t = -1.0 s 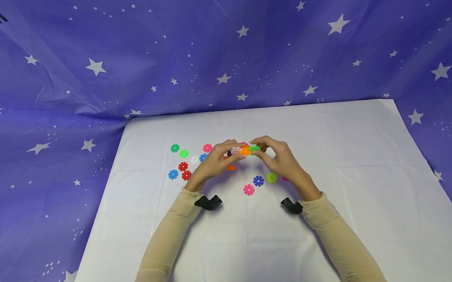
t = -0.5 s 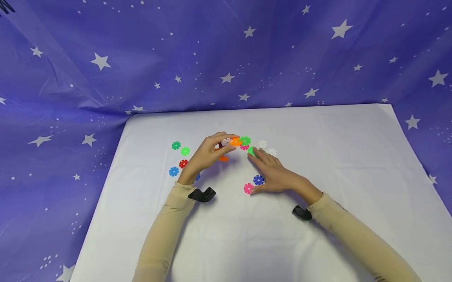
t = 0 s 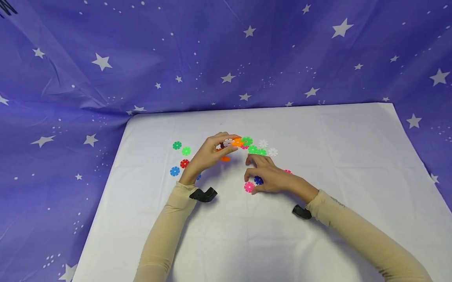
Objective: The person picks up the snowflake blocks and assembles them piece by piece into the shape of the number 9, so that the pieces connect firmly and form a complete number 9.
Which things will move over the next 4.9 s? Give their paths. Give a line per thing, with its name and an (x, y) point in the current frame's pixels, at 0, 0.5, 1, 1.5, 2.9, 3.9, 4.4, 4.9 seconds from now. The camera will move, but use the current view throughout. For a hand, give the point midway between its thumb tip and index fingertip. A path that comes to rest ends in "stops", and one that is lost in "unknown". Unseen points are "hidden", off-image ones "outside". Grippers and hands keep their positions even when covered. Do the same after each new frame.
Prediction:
multicolored snowflake block chain: (228, 144) (232, 148) (235, 151) stops
pink snowflake block: (249, 186) (255, 173) (264, 144) (263, 144) (262, 146) (263, 148) (265, 147) (265, 145)
left hand: (238, 144) (242, 149) (245, 149) (245, 147) (250, 150) (249, 152) (251, 148) (249, 146)
right hand: (248, 189) (253, 175) (264, 145) stops

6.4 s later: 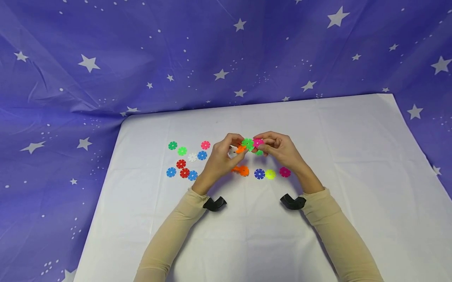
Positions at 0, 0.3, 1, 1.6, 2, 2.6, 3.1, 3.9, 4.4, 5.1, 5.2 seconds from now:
multicolored snowflake block chain: (234, 153) (240, 152) (243, 154) (242, 152) (243, 151) (242, 148) (243, 147) stops
pink snowflake block: (258, 143) (257, 144) (261, 146) (272, 141) (272, 141) (272, 142) (272, 143) (273, 146) (275, 147) stops
left hand: (244, 146) (247, 146) (249, 147) (231, 162) (237, 155) (238, 150) (242, 150) (244, 152) (243, 147) (246, 151) (246, 151)
right hand: (255, 143) (254, 144) (253, 147) (262, 140) (262, 140) (263, 138) (259, 144) (254, 150) stops

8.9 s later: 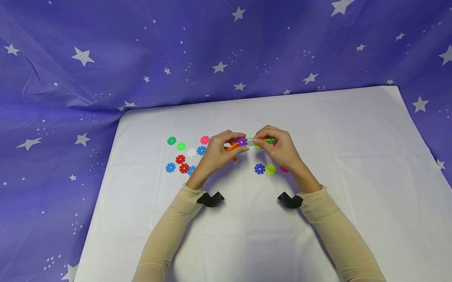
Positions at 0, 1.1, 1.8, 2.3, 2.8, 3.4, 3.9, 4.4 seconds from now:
multicolored snowflake block chain: (244, 143) (243, 141) (243, 142) (242, 138) (243, 137) (239, 143) (235, 151) (234, 154)
pink snowflake block: hidden hidden hidden (269, 142) (270, 137) (265, 138) (253, 136) (244, 142)
right hand: (252, 141) (253, 140) (251, 141) (253, 135) (263, 134) (261, 139) (273, 153) (285, 166)

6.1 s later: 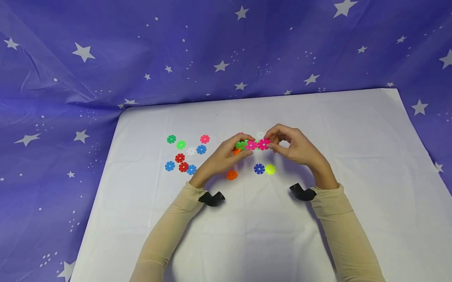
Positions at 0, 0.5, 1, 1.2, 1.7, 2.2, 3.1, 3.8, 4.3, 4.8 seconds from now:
pink snowflake block: (252, 145) (250, 144) (247, 141) (242, 140) (241, 142) (240, 141) hidden hidden hidden hidden
magenta snowflake block: (263, 144) (258, 143) (255, 140) (251, 138) (251, 140) (248, 140) (244, 140) (245, 140) (246, 142) (238, 136)
white snowflake block: (270, 144) (270, 144) (270, 144) (270, 144) (270, 144) (269, 144) (258, 140) (257, 139) (257, 141) (247, 134)
left hand: (253, 147) (251, 147) (249, 143) (245, 141) (247, 140) (248, 143) (246, 140) (246, 141) (248, 142) (242, 135)
right hand: (266, 144) (260, 143) (259, 141) (272, 136) (272, 147) (270, 145) (259, 140) (255, 138) (254, 140) (262, 143)

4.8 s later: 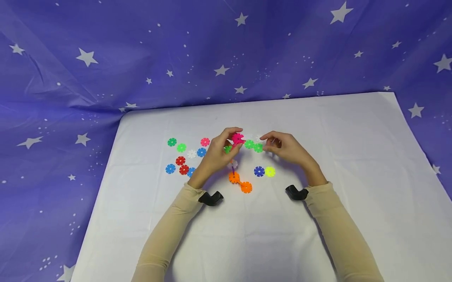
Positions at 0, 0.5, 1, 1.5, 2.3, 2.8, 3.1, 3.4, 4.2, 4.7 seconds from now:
magenta snowflake block: (238, 139) (240, 141) (237, 141) (237, 142) (238, 144) (238, 144) (238, 144) (233, 143) stops
white snowflake block: (246, 136) (248, 139) (247, 140) (246, 141) (248, 144) (247, 144) (247, 144) (243, 142) (237, 142) (238, 143)
green snowflake block: (258, 147) (257, 152) (259, 154) (263, 141) (259, 143) (257, 142) (255, 143) (252, 141) (246, 139) (244, 136)
green snowflake block: (249, 144) (249, 144) (249, 144) (249, 144) (249, 144) (249, 144) (249, 144) (249, 144) (252, 147) (259, 148)
left hand: (242, 138) (247, 143) (245, 142) (245, 143) (247, 145) (248, 146) (249, 146) (244, 143) (242, 142) (243, 137)
right hand: (261, 145) (259, 153) (258, 155) (264, 140) (260, 143) (256, 145) (255, 146) (258, 141) (252, 149) (256, 149)

